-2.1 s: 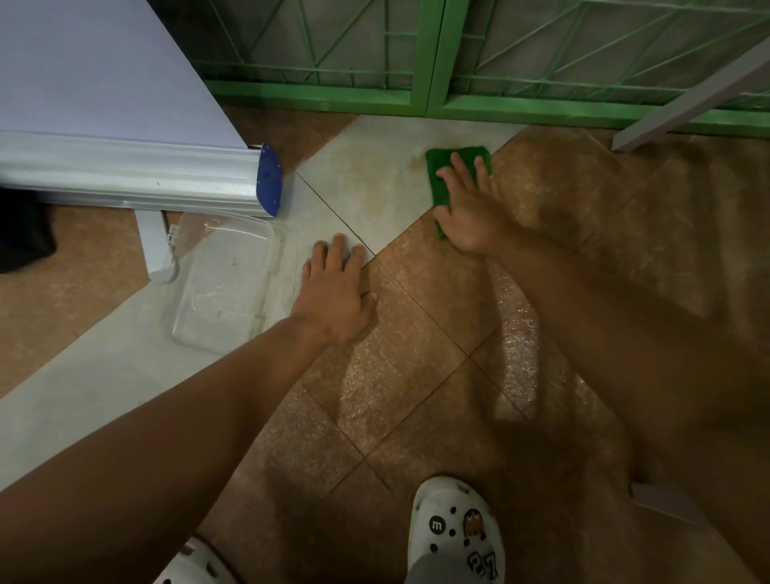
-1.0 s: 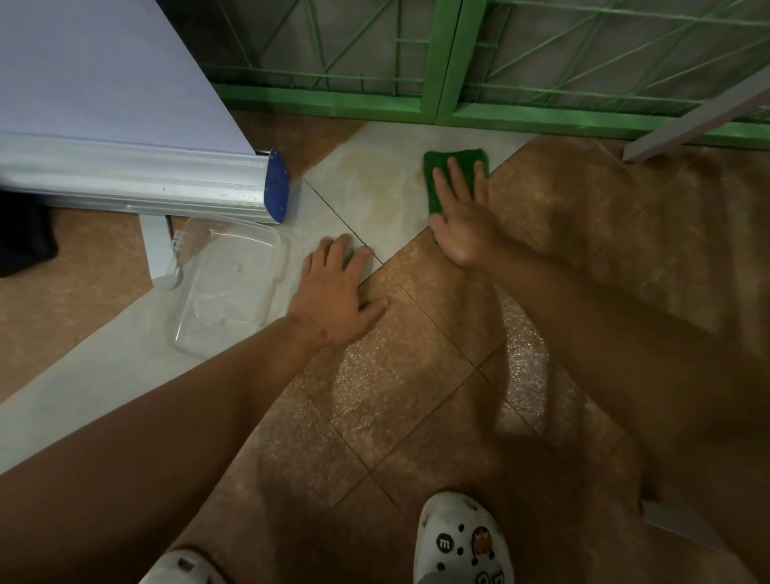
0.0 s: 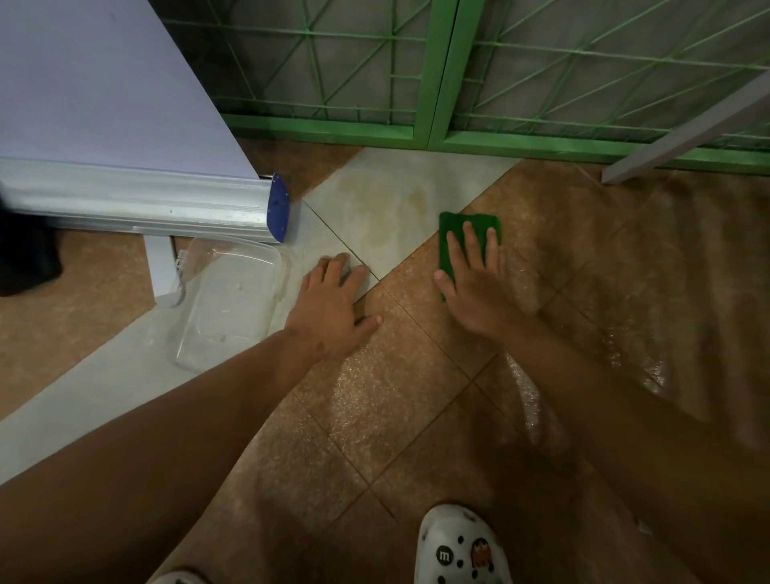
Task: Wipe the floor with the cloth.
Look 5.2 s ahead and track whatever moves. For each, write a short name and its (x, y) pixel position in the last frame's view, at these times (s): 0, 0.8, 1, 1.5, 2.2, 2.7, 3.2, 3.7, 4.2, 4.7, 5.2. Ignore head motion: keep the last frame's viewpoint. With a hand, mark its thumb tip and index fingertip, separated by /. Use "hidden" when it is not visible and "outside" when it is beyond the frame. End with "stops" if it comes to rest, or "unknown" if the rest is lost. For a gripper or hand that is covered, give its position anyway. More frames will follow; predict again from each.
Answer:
green cloth: (469, 252) (480, 221) (456, 291) (439, 222) (433, 246) (441, 324) (510, 218) (484, 310) (539, 220) (446, 251) (446, 246)
left hand: (381, 315)/(363, 267) (380, 316)/(363, 267) (381, 316)/(362, 267) (379, 314)/(362, 267) (372, 310)/(360, 267) (373, 311)/(360, 268) (377, 313)/(362, 268) (391, 310)/(379, 262) (391, 310)/(378, 262) (390, 310)/(371, 261) (390, 310)/(371, 260)
right hand: (438, 270)/(453, 233) (448, 238)/(465, 207) (428, 310)/(440, 271) (412, 238)/(423, 205) (410, 263)/(418, 229) (414, 349)/(425, 306) (484, 231)/(498, 202) (462, 331)/(470, 292) (506, 233)/(528, 206) (423, 268)/(426, 236) (422, 266)/(426, 230)

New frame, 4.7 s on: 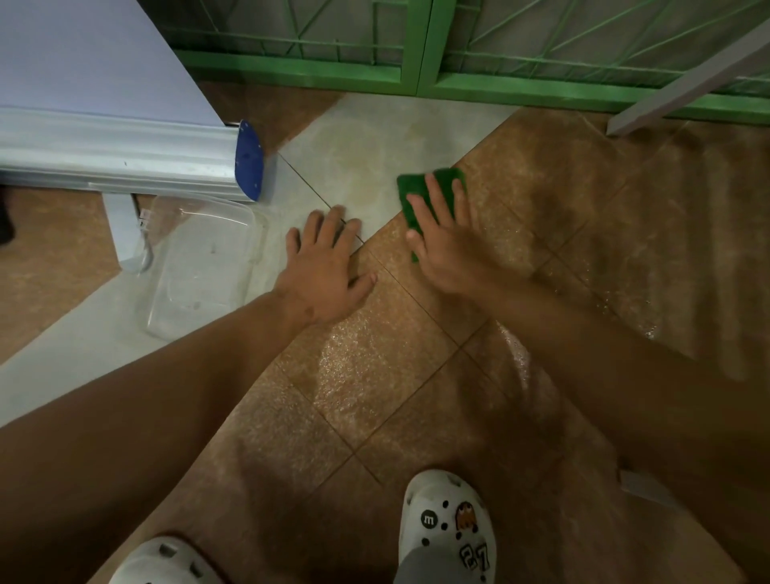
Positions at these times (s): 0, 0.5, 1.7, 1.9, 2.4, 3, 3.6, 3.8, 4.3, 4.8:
green cloth: (437, 211) (436, 204) (419, 295) (413, 266) (411, 283) (347, 224) (389, 320) (358, 251) (370, 276) (344, 240)
left hand: (375, 274)/(355, 221) (375, 274)/(355, 220) (356, 295)/(337, 251) (353, 296)/(333, 255) (344, 306)/(325, 267) (338, 324)/(311, 282) (335, 327)/(310, 285) (337, 328)/(312, 285) stops
right hand: (411, 229)/(415, 194) (410, 227)/(415, 188) (394, 322)/(396, 280) (395, 291)/(393, 252) (390, 306)/(392, 263) (326, 247)/(323, 207) (374, 351)/(367, 311) (339, 274)/(334, 233) (353, 306)/(346, 265) (321, 265)/(318, 223)

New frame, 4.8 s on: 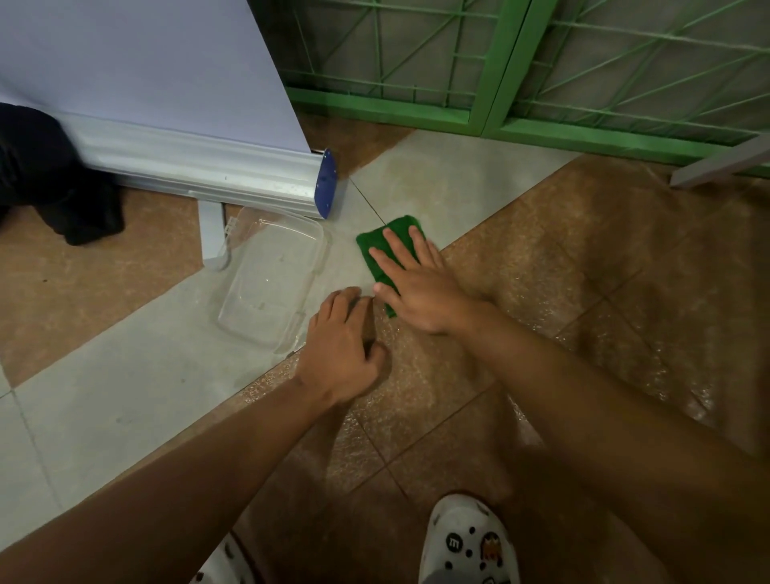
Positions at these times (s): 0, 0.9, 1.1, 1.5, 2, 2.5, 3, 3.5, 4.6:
green cloth: (399, 261) (384, 210) (389, 246) (389, 236) (394, 233) (397, 260) (393, 268) (354, 311) (437, 351)
left hand: (379, 345)/(365, 299) (406, 229)/(386, 188) (411, 267)/(390, 225) (413, 255)/(392, 216) (418, 254)/(401, 210) (420, 283)/(403, 237) (396, 358)/(375, 304) (344, 412)/(318, 364) (371, 360)/(352, 316)
right hand: (376, 282)/(377, 244) (467, 281)/(485, 244) (467, 282)/(485, 243) (467, 283)/(484, 244) (467, 283)/(484, 245) (467, 284)/(484, 246) (418, 276)/(424, 240) (341, 322)/(334, 286) (424, 375)/(415, 331)

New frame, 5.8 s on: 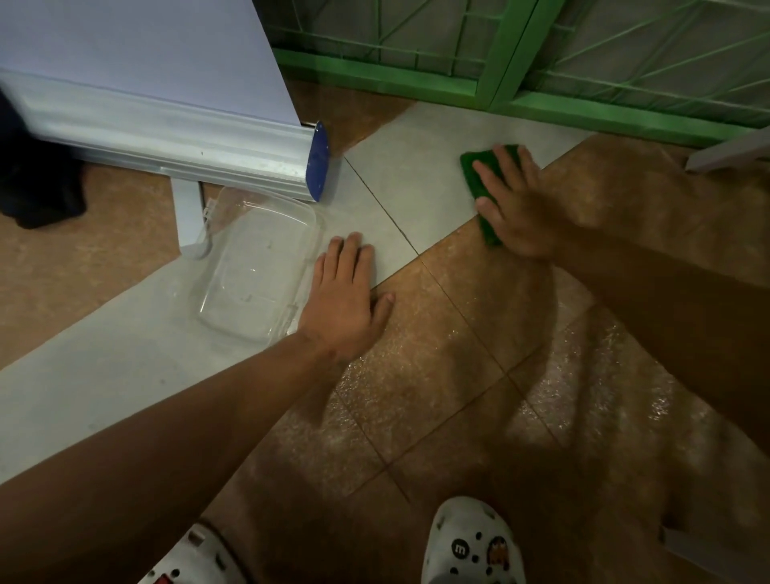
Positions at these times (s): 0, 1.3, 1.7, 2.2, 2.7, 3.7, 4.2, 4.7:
green cloth: (498, 193) (421, 159) (422, 284) (496, 211) (439, 325) (438, 382) (405, 349) (258, 261)
left hand: (390, 290)/(365, 245) (384, 300)/(364, 256) (373, 334)/(357, 290) (375, 334)/(361, 290) (379, 343)/(366, 300) (420, 379)/(414, 343) (376, 333)/(381, 305) (225, 238)/(240, 211)
right hand: (477, 197)/(479, 163) (392, 162)/(403, 127) (407, 300)/(400, 259) (467, 215)/(477, 179) (414, 337)/(422, 288) (441, 382)/(456, 366) (410, 346)/(416, 322) (275, 264)/(278, 240)

